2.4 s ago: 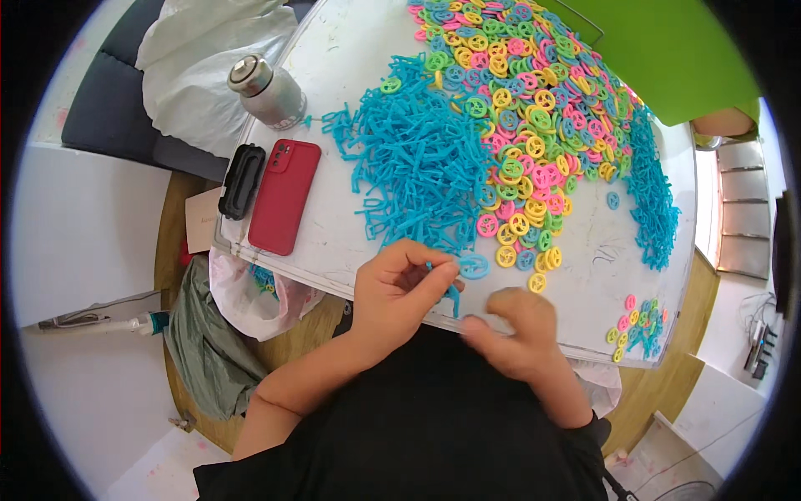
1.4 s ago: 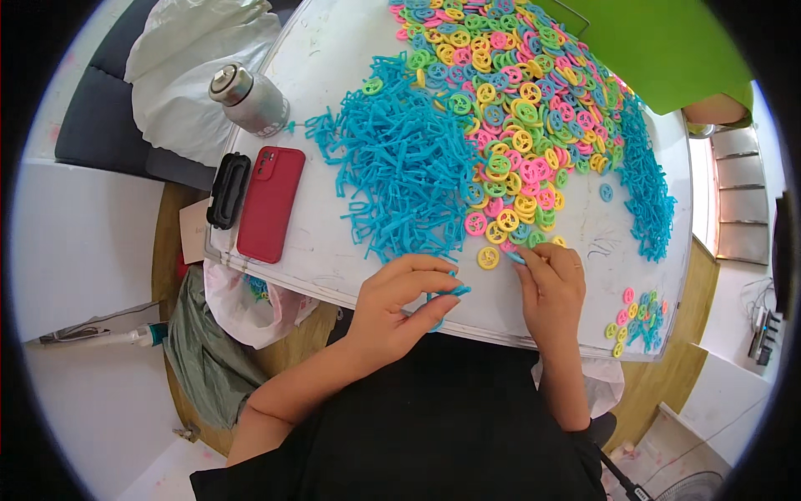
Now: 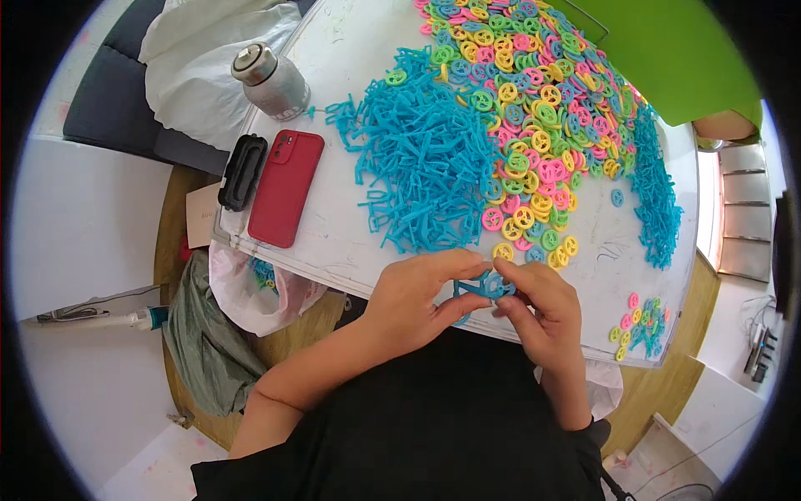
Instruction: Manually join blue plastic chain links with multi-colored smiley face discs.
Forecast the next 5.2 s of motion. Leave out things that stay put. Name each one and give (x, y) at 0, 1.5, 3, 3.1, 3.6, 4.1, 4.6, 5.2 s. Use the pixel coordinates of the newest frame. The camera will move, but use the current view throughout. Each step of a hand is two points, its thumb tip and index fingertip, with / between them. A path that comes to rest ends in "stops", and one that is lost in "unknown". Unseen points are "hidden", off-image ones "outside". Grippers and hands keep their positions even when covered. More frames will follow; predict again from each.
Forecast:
blue plastic link: hidden hidden (470, 314) (468, 307) (466, 306) (468, 298) (485, 297) (485, 293)
yellow plastic disc: (503, 252) (503, 252) (503, 252) (503, 252) (511, 252) (510, 260) (514, 283) (512, 273)
left hand: (483, 306)/(484, 264) (396, 276)/(407, 265) (470, 321)/(474, 296) (465, 309)/(469, 289) (465, 302)/(470, 289) (468, 292)/(473, 280) (481, 288)/(488, 279) (482, 295)/(480, 286)
right hand: (501, 299)/(497, 264) (472, 258)/(477, 244) (503, 305)/(505, 288) (514, 283)/(518, 260) (511, 270)/(516, 248) (510, 280)/(513, 263) (515, 283)/(508, 279) (510, 276)/(508, 259)

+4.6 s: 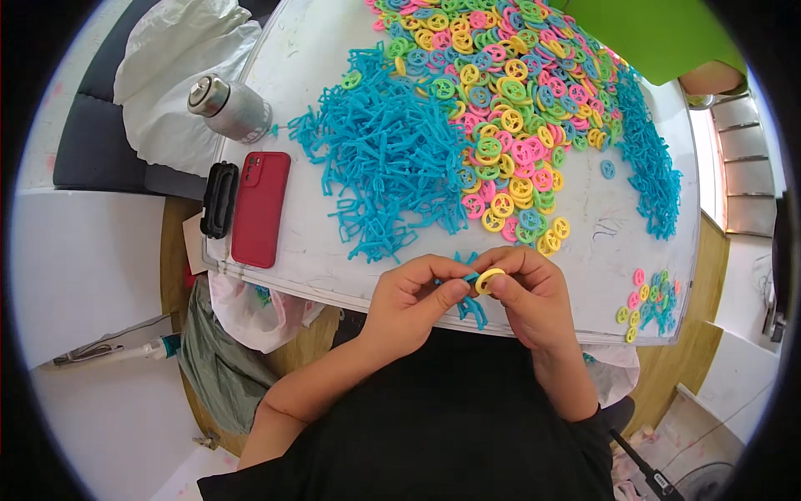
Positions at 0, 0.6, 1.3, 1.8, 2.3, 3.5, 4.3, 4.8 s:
blue plastic link: (467, 296) (467, 292) (471, 298) (471, 286) (427, 310) (447, 276) (469, 282) (462, 289)
yellow plastic disc: (489, 281) (489, 269) (485, 285) (477, 285) (449, 282) (448, 309) (457, 313) (457, 322)
yellow plastic disc: (561, 228) (561, 228) (561, 228) (561, 228) (561, 228) (573, 219) (485, 270) (488, 285)
left hand: (462, 287)/(469, 276) (464, 293)/(461, 284) (466, 297)/(460, 286) (459, 291)/(454, 283) (428, 283)/(418, 277) (455, 287)/(462, 261) (467, 291)/(468, 268) (471, 308)/(468, 272)
right hand: (495, 278)/(489, 275) (490, 271)/(488, 252) (479, 303)/(477, 261) (477, 297)/(476, 262) (448, 343)/(441, 332) (581, 230)/(577, 216) (492, 265)/(490, 250) (490, 297)/(484, 261)

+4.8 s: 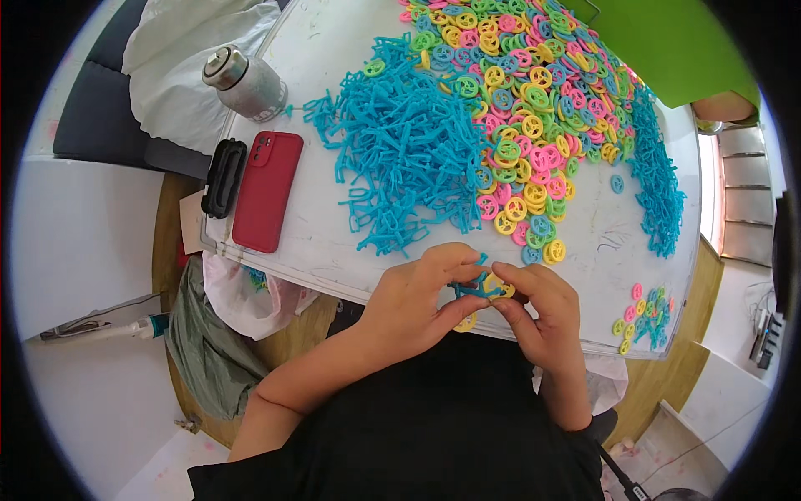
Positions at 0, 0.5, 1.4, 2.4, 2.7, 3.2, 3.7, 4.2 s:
blue plastic link: (472, 289) (325, 293) hidden hidden hidden hidden hidden hidden
yellow plastic disc: (466, 322) (343, 321) hidden hidden hidden hidden hidden hidden
yellow plastic disc: (498, 287) (346, 276) hidden hidden hidden hidden hidden hidden
blue plastic link: (472, 264) (472, 264) (463, 307) (481, 282) (478, 279) (469, 288) (468, 294) (469, 296)
yellow plastic disc: (540, 274) (540, 274) (540, 274) (507, 283) (500, 276) (496, 279) (491, 290) (490, 295)
left hand: (478, 308)/(479, 273) (320, 295)/(302, 269) (457, 337)/(465, 312) (473, 297)/(484, 275) (471, 293)/(485, 276) (472, 297)/(473, 265) (471, 306)/(474, 269) (475, 310)/(472, 282)
right hand: (499, 300)/(497, 263) (519, 286)/(521, 250) (479, 329)/(478, 316) (504, 289)/(497, 278) (505, 268)/(503, 270) (503, 276)/(498, 262) (501, 284)/(491, 276) (492, 308)/(487, 275)

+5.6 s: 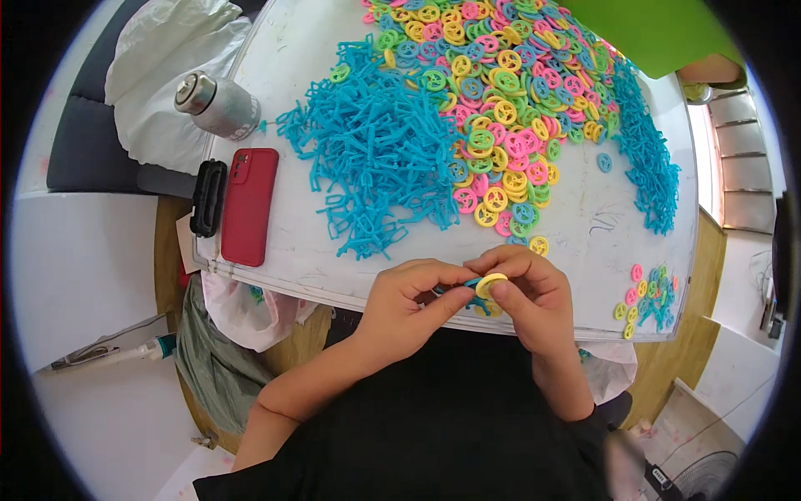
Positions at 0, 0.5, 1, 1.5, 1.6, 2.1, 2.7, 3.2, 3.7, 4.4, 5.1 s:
blue plastic link: (468, 291) (471, 292) (471, 285) (480, 290) (481, 293) (470, 291) (201, 315) hidden hidden hidden hidden
yellow plastic disc: (492, 308) (491, 308) hidden hidden hidden hidden (210, 325) hidden hidden hidden hidden
yellow plastic disc: (491, 286) (489, 287) (494, 277) (485, 285) (486, 286) (479, 290) (201, 294) hidden hidden hidden hidden
yellow plastic disc: (538, 245) (538, 245) (538, 245) (538, 245) (538, 245) (538, 245) (538, 245) (533, 256) (537, 266) (533, 265) (478, 284)
blue plastic link: hidden hidden hidden hidden hidden hidden hidden hidden hidden (321, 219) (452, 284)
left hand: (464, 295)/(471, 278) (463, 298)/(470, 283) (467, 296)/(469, 275) (464, 295)/(465, 283) (466, 299)/(467, 288) (459, 294)/(454, 285) (193, 305)/(190, 303) (306, 274)/(288, 259) (377, 251)/(366, 221) (339, 227)/(328, 196) (453, 288)/(446, 272)
right hand: (496, 289)/(491, 280) (490, 284)/(492, 282) (494, 279)/(489, 270) (490, 274)/(487, 256) (495, 272)/(490, 256) (480, 299)/(481, 268) (552, 263)/(560, 228) (545, 258)/(551, 246) (543, 267)/(549, 255) (535, 267)/(540, 249) (484, 290)/(486, 276)

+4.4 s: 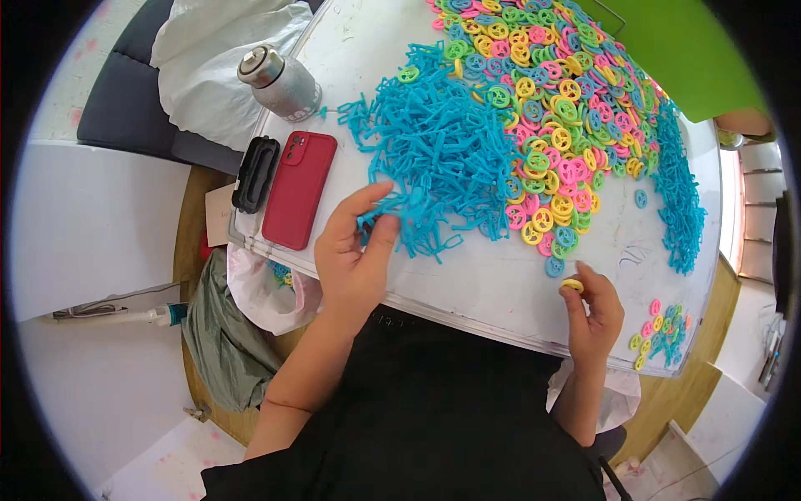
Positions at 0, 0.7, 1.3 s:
yellow plastic disc: (572, 286) (537, 295) (539, 295)
blue plastic link: (379, 213) (497, 293) (511, 298)
left hand: (396, 224)/(390, 191) (498, 297)/(494, 281) (506, 298)/(515, 284)
right hand: (567, 289)/(575, 273) (528, 303)/(530, 290) (538, 297)/(535, 290)

